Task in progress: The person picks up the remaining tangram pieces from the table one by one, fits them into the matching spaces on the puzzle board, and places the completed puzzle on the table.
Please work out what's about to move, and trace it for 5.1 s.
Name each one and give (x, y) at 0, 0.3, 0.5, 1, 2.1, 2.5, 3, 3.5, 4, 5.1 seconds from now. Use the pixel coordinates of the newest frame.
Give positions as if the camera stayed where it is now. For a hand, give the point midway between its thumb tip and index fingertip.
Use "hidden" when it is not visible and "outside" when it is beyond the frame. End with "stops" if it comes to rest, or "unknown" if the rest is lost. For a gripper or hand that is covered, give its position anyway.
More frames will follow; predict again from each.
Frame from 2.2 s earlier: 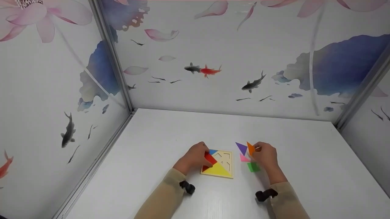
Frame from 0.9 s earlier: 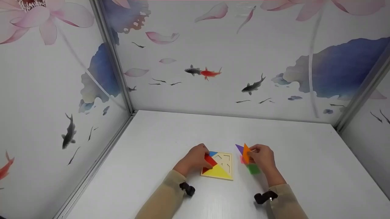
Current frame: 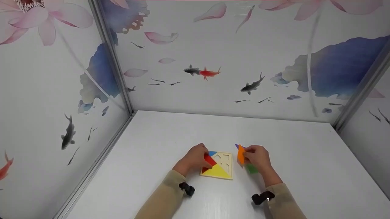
orange parallelogram tangram piece: (241, 155) (240, 155) (239, 156) (238, 157) (235, 159) (233, 160) (233, 161) (231, 161) stops
right hand: (246, 153) (245, 153) (244, 153) (243, 154) (239, 156) (238, 157) (237, 158) (235, 158) stops

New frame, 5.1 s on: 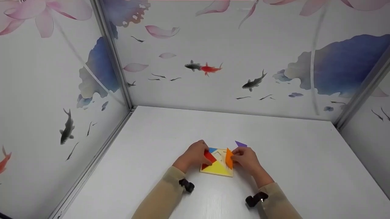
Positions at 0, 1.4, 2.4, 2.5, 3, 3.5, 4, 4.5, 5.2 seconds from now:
right hand: (234, 156) (232, 159) (232, 162) (232, 162) (233, 161) (237, 153) (239, 151) (240, 151) (248, 150)

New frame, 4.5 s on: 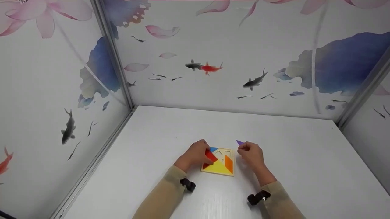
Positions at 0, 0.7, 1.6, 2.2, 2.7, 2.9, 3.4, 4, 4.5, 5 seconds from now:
right hand: (241, 150) (249, 149) (251, 156) (252, 159) stops

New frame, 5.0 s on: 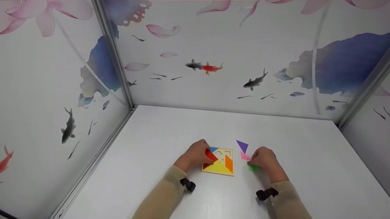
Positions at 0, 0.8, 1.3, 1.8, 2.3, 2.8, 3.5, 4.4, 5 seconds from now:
green square tangram piece: (253, 167) (252, 167) (252, 167) (248, 166) (246, 164) (240, 161) (237, 157) (234, 155) (232, 154)
right hand: (253, 162) (254, 163) (254, 162) (251, 161) (249, 159) (245, 156) (243, 153) (240, 152) (239, 152)

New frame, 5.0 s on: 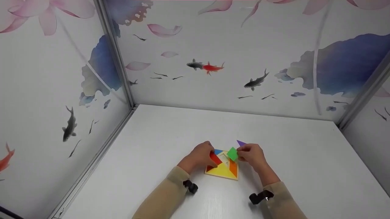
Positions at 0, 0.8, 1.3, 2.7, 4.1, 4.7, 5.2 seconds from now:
green square tangram piece: (233, 154) (229, 155) (227, 155) (225, 156) stops
right hand: (240, 151) (236, 153) (234, 154) stops

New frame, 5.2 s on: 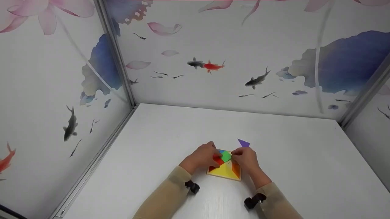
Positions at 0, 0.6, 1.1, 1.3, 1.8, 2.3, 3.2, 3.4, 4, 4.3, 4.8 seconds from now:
right hand: (234, 155) (236, 152) (240, 150) (242, 149) (248, 146) (250, 148) (248, 155) (248, 155) stops

